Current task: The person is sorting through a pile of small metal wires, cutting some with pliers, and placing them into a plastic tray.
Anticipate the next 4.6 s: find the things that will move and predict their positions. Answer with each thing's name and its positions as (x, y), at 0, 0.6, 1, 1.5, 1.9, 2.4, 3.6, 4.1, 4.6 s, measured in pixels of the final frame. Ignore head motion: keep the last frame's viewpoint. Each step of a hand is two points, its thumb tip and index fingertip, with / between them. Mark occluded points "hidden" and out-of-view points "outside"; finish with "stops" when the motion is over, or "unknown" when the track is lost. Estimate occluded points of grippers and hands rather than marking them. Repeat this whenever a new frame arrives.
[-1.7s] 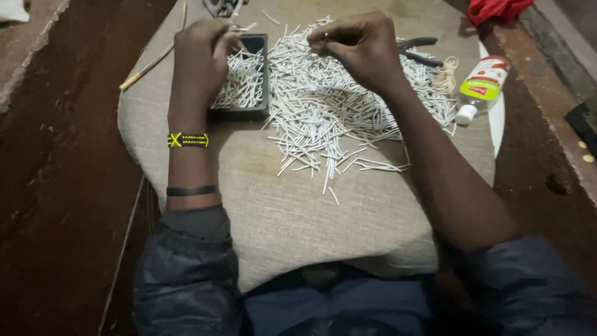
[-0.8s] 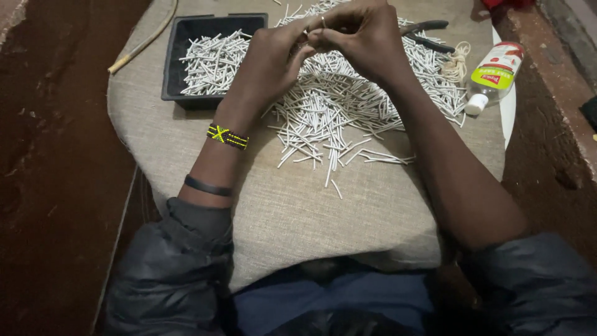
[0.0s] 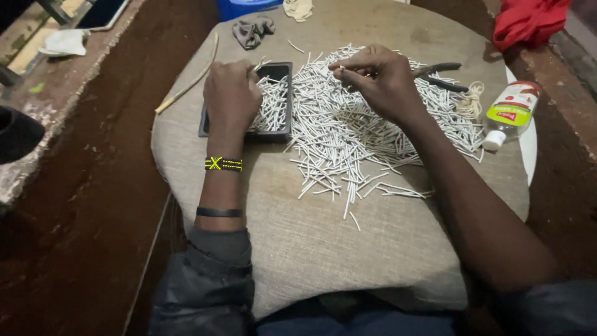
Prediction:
short white wire piece: hidden hidden (329, 128) (331, 128) (332, 131) (340, 121) (294, 67) hidden hidden
left hand: (249, 79)/(252, 78) (288, 76)/(292, 68) (316, 85)/(317, 78) (320, 154)/outside (337, 110)/outside (338, 59)/(330, 1) (279, 73)/(296, 64) (239, 71)/(250, 60) (336, 105)/(344, 102)
right hand: (335, 74)/(332, 65) (331, 129)/(324, 112) (329, 137)/(323, 128) (332, 138)/(324, 129) (332, 140)/(325, 131) (343, 133)/(337, 122) (326, 90)/(325, 75) (326, 104)/(321, 91) (336, 145)/(331, 136)

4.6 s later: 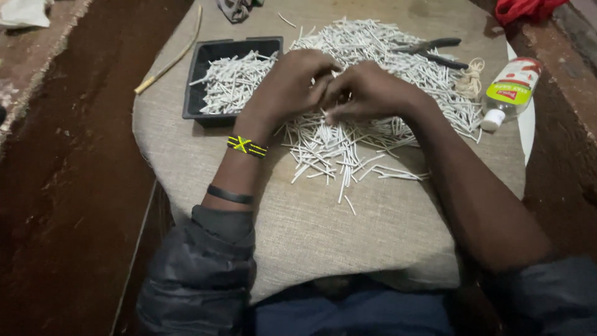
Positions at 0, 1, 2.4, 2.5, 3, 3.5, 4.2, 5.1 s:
short white wire piece: (334, 74) (252, 22) hidden hidden hidden hidden hidden hidden
short white wire piece: hidden hidden (275, 18) (261, 26) hidden hidden hidden hidden
short white wire piece: hidden hidden hidden hidden (320, 119) (329, 60) hidden hidden
left hand: (329, 78)/(337, 74) (254, 29)/(259, 25) (273, 30)/(279, 38) (262, 35)/(258, 44) (302, 46)/(304, 50) (332, 72)/(339, 69) (220, 37)/(216, 26) (317, 61)/(328, 53)
right hand: (328, 121)/(323, 112) (324, 60)/(322, 56) (332, 58)/(334, 43) (330, 64)/(329, 56) (324, 129)/(312, 118) (333, 60)/(328, 41) (325, 145)/(304, 105) (334, 73)/(325, 38)

